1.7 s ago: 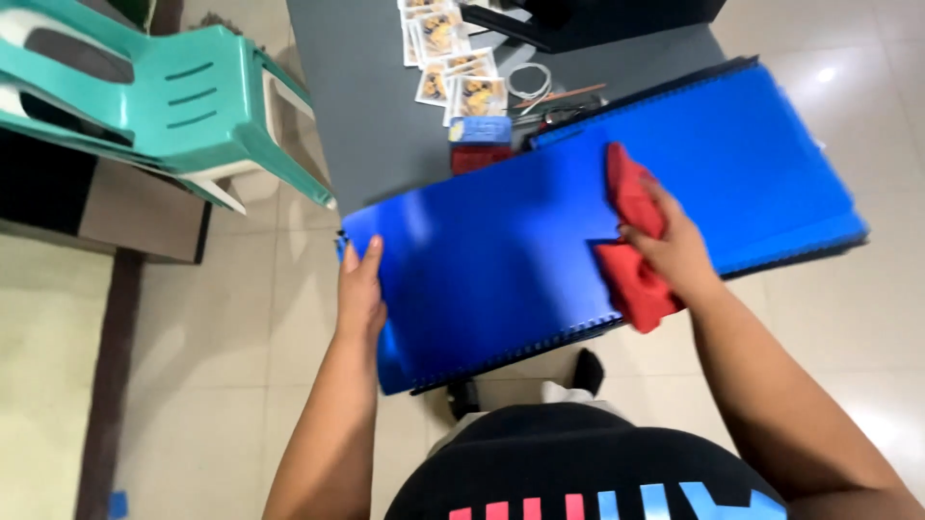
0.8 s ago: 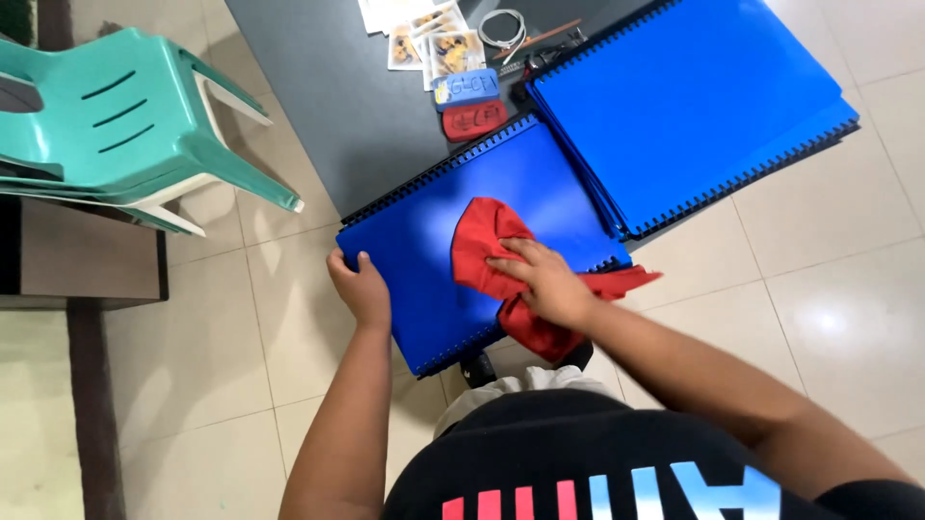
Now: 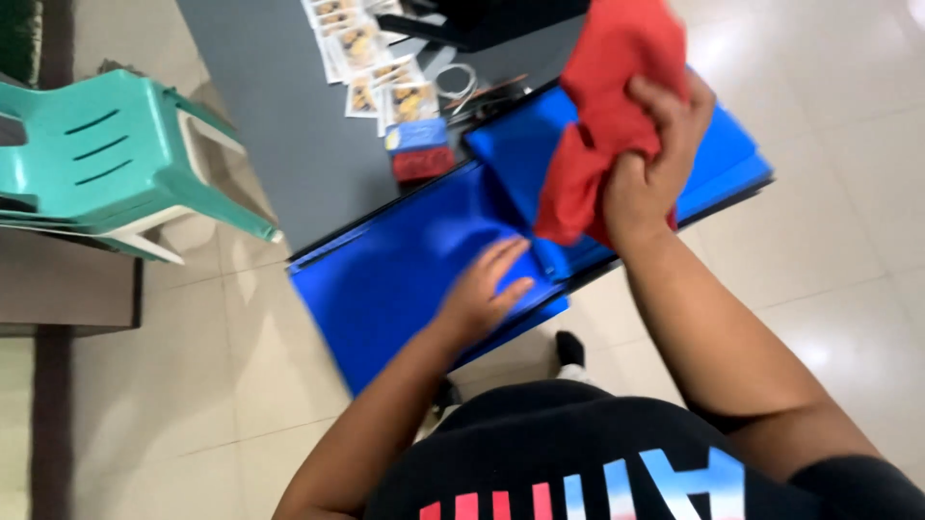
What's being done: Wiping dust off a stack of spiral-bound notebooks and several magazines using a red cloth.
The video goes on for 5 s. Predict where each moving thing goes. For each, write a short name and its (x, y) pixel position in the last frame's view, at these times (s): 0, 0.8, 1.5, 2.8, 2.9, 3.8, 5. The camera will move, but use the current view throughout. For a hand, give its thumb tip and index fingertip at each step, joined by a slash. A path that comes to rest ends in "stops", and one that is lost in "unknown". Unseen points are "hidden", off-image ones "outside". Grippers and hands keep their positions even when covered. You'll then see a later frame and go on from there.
red cloth: (610, 116) (554, 162) (620, 172) (643, 137) (565, 233) (596, 175) (486, 292)
bright blue spiral notebook: (636, 162) (636, 162) (636, 162) (593, 192) (604, 186) (471, 218) (401, 280)
left hand: (525, 281)/(520, 240) (609, 257)/(566, 207) (591, 257)/(577, 209) (459, 199)/(466, 217) (486, 220)/(469, 221) (346, 246)/(342, 232) (318, 287)/(281, 272)
right hand: (632, 143)/(625, 90) (561, 203)/(548, 161) (644, 199)/(623, 155) (654, 153)/(648, 116) (597, 257)/(559, 244) (596, 178)/(605, 126) (495, 315)/(484, 278)

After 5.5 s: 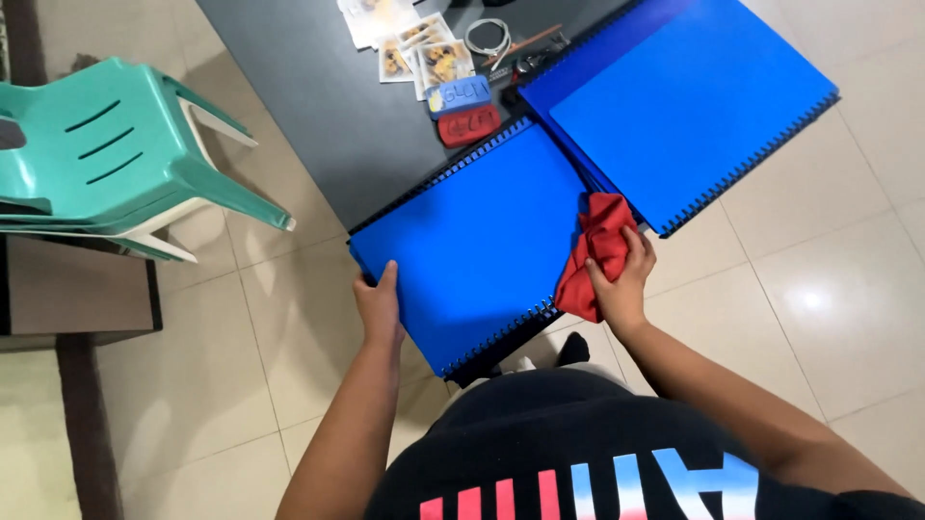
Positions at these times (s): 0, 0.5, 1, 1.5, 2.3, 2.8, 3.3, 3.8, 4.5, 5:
red cloth: (596, 253) (548, 231) (609, 152) (696, 81) (680, 108) (676, 95) (544, 169) (522, 209) (604, 104) (731, 62)
bright blue spiral notebook: (470, 246) (441, 215) (470, 214) (470, 214) (470, 214) (470, 214) hidden hidden hidden hidden
bright blue spiral notebook: (694, 113) (694, 113) (694, 113) (660, 130) (579, 138) (562, 185) (450, 240) (453, 234) (423, 243) (423, 243)
dark blue spiral notebook: (590, 61) (590, 61) (590, 61) (590, 61) (590, 61) (590, 61) (590, 61) (590, 61) (590, 61) (618, 125)
left hand: (387, 262)/(363, 266) (352, 226)/(341, 229) (437, 194)/(424, 168) (653, 240)/(666, 172) (512, 137)/(487, 147) (485, 186)/(478, 186) (329, 216)/(325, 224) (347, 220)/(315, 218) (620, 228)/(616, 182) (624, 225)/(639, 193)
right hand: (590, 260)/(626, 226) (551, 247)/(569, 203) (639, 190)/(611, 144) (698, 112)/(694, 69) (714, 134)/(709, 114) (691, 108)/(682, 55) (561, 184)/(544, 136) (551, 233)/(522, 199) (635, 121)/(598, 95) (754, 61)/(740, 26)

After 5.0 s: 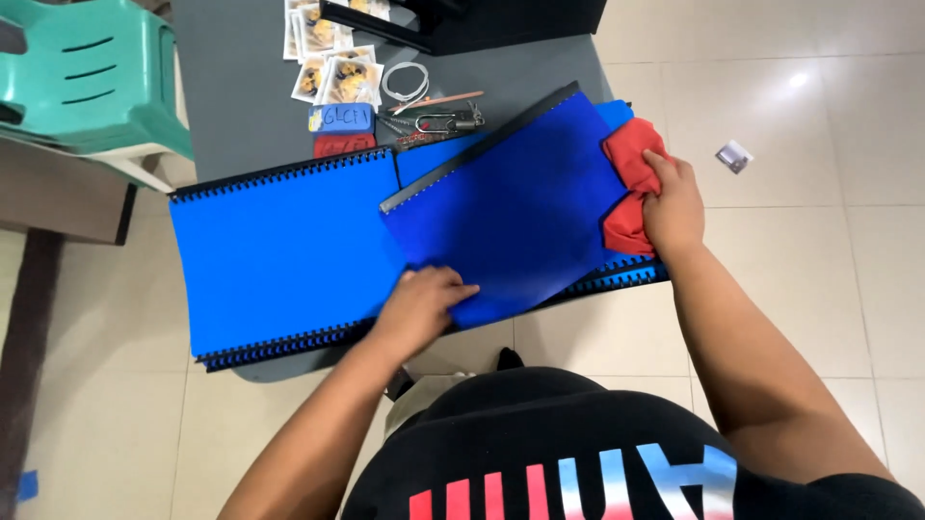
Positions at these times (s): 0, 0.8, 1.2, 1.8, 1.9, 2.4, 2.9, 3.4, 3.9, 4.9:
red cloth: (632, 185) (467, 266) (637, 219) (324, 272) (309, 281) (325, 293) (449, 292) (486, 302) (481, 300) (341, 342)
dark blue spiral notebook: (513, 209) (558, 250) (514, 232) (283, 250) (277, 251) (285, 252) (264, 244) stops
bright blue spiral notebook: (431, 159) (431, 159) (431, 159) (431, 159) (431, 159) (431, 159) (431, 159) (431, 159) (479, 166) (315, 251)
left hand: (444, 316)/(473, 289) (429, 242)/(435, 226) (381, 215)/(387, 189) (184, 218)/(192, 207) (178, 223)/(187, 214) (204, 223)/(192, 206) (328, 246)/(332, 224) (423, 242)/(456, 225) (314, 122)/(339, 106) (272, 163)/(292, 160)
right hand: (655, 192)/(647, 152) (514, 290)/(473, 271) (642, 209)/(655, 163) (324, 303)/(289, 264) (307, 313)/(272, 278) (331, 321)/(302, 276) (462, 290)/(484, 265) (497, 274)/(526, 245) (478, 288)/(493, 265) (331, 329)/(371, 316)

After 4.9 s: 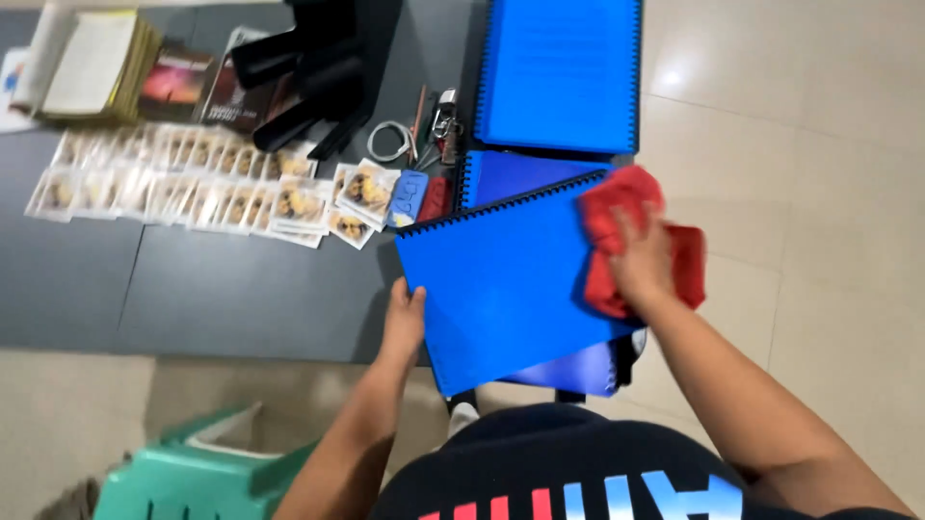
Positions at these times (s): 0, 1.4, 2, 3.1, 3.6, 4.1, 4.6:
red cloth: (633, 243) (649, 302) (636, 397) (623, 378) (638, 368) (641, 184) (614, 155)
bright blue spiral notebook: (513, 282) (519, 263) (535, 240) (536, 272) (536, 260) stops
bright blue spiral notebook: (561, 72) (561, 72) (561, 72) (561, 72) (561, 72) (561, 72) (544, 83)
left hand: (422, 286)/(420, 273) (401, 281)/(423, 251) (433, 161)/(438, 131) (468, 244)/(462, 203) (457, 242)/(461, 209) (478, 143)/(476, 122) (469, 123)/(459, 112)
right hand: (614, 257)/(618, 207) (638, 289)/(657, 247) (626, 361)/(630, 334) (628, 360)/(656, 346) (650, 355)/(652, 329) (667, 156)/(652, 146) (624, 124)/(622, 113)

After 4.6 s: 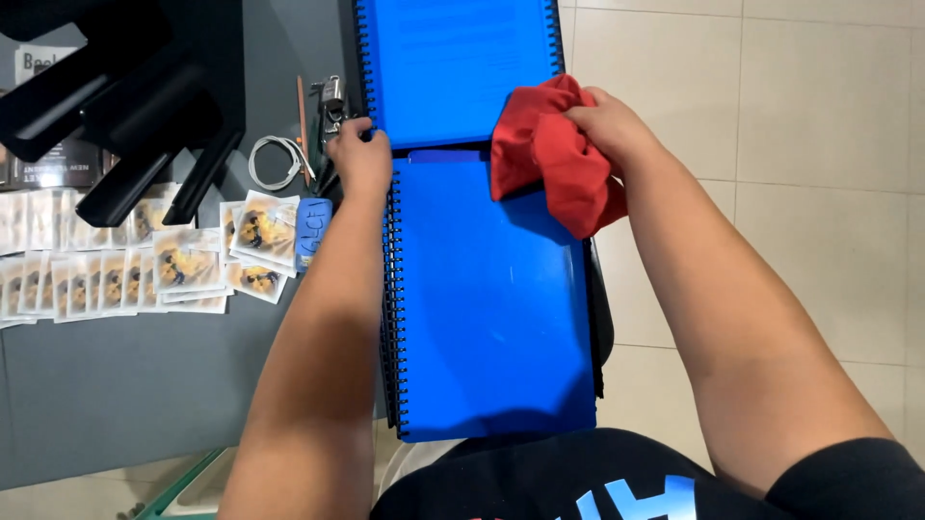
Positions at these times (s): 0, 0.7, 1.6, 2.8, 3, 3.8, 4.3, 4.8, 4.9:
red cloth: (556, 152) (581, 399) (495, 260) (652, 320) (477, 349) (587, 289) (568, 228) (549, 162) (554, 167)
bright blue spiral notebook: (460, 69) (437, 282) (437, 296) (476, 361) (496, 313) (499, 300) (500, 287) stops
bright blue spiral notebook: hidden (470, 72) (470, 72) (470, 72) (470, 72) (470, 72) (470, 72) (463, 54) (460, 54)
left hand: (382, 132)/(368, 119) (384, 320)/(390, 303) (394, 371)/(394, 343) (455, 371)/(437, 314) (406, 324)/(378, 279) (429, 360)/(414, 341) (427, 218)/(413, 195) (402, 93)/(397, 104) (396, 90)/(386, 90)
right hand: (562, 115)/(558, 97) (569, 369)/(547, 343) (432, 266)/(423, 235) (662, 317)/(702, 275) (479, 357)/(454, 308) (581, 263)/(592, 221) (581, 203)/(574, 161) (543, 134)/(534, 109) (541, 141)/(532, 111)

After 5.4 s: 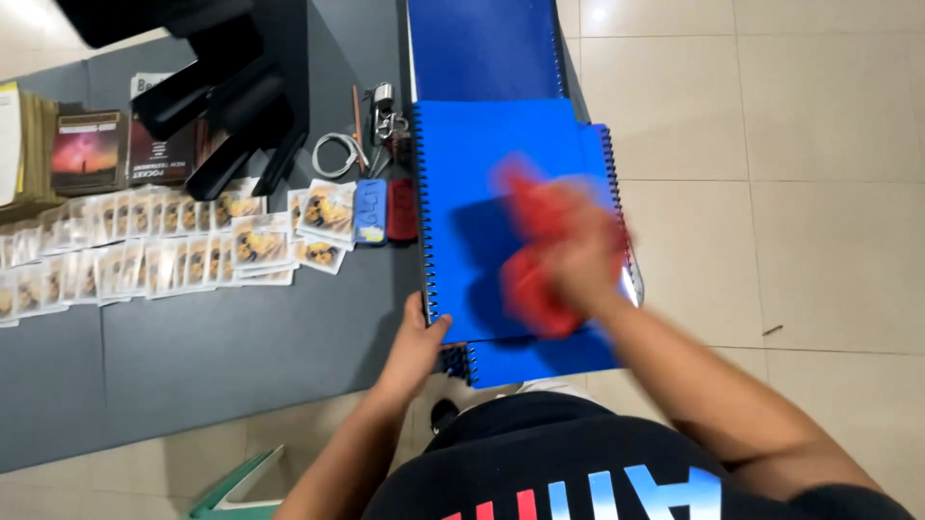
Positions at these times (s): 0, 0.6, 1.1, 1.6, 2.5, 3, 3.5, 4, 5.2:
red cloth: (552, 248) (487, 231) (612, 184) (713, 173) (680, 206) (627, 296) (680, 238) (542, 300) (586, 159)
bright blue spiral notebook: (506, 220) (499, 232) (472, 194) (496, 240) (561, 140) (545, 257) (532, 250) stops
left hand: (448, 316)/(435, 291) (440, 316)/(434, 309) (422, 302)/(416, 295) (459, 340)/(499, 308) (430, 264)/(448, 193) (463, 342)/(447, 296) (456, 344)/(461, 298) (563, 323)/(495, 283) (548, 164)/(553, 148)
right hand: (553, 247)/(550, 196) (475, 245)/(438, 204) (622, 156)/(624, 132) (714, 154)/(746, 133) (687, 162)/(667, 149) (615, 249)/(621, 218) (665, 196)/(653, 183) (579, 267)/(546, 258) (588, 106)/(556, 123)

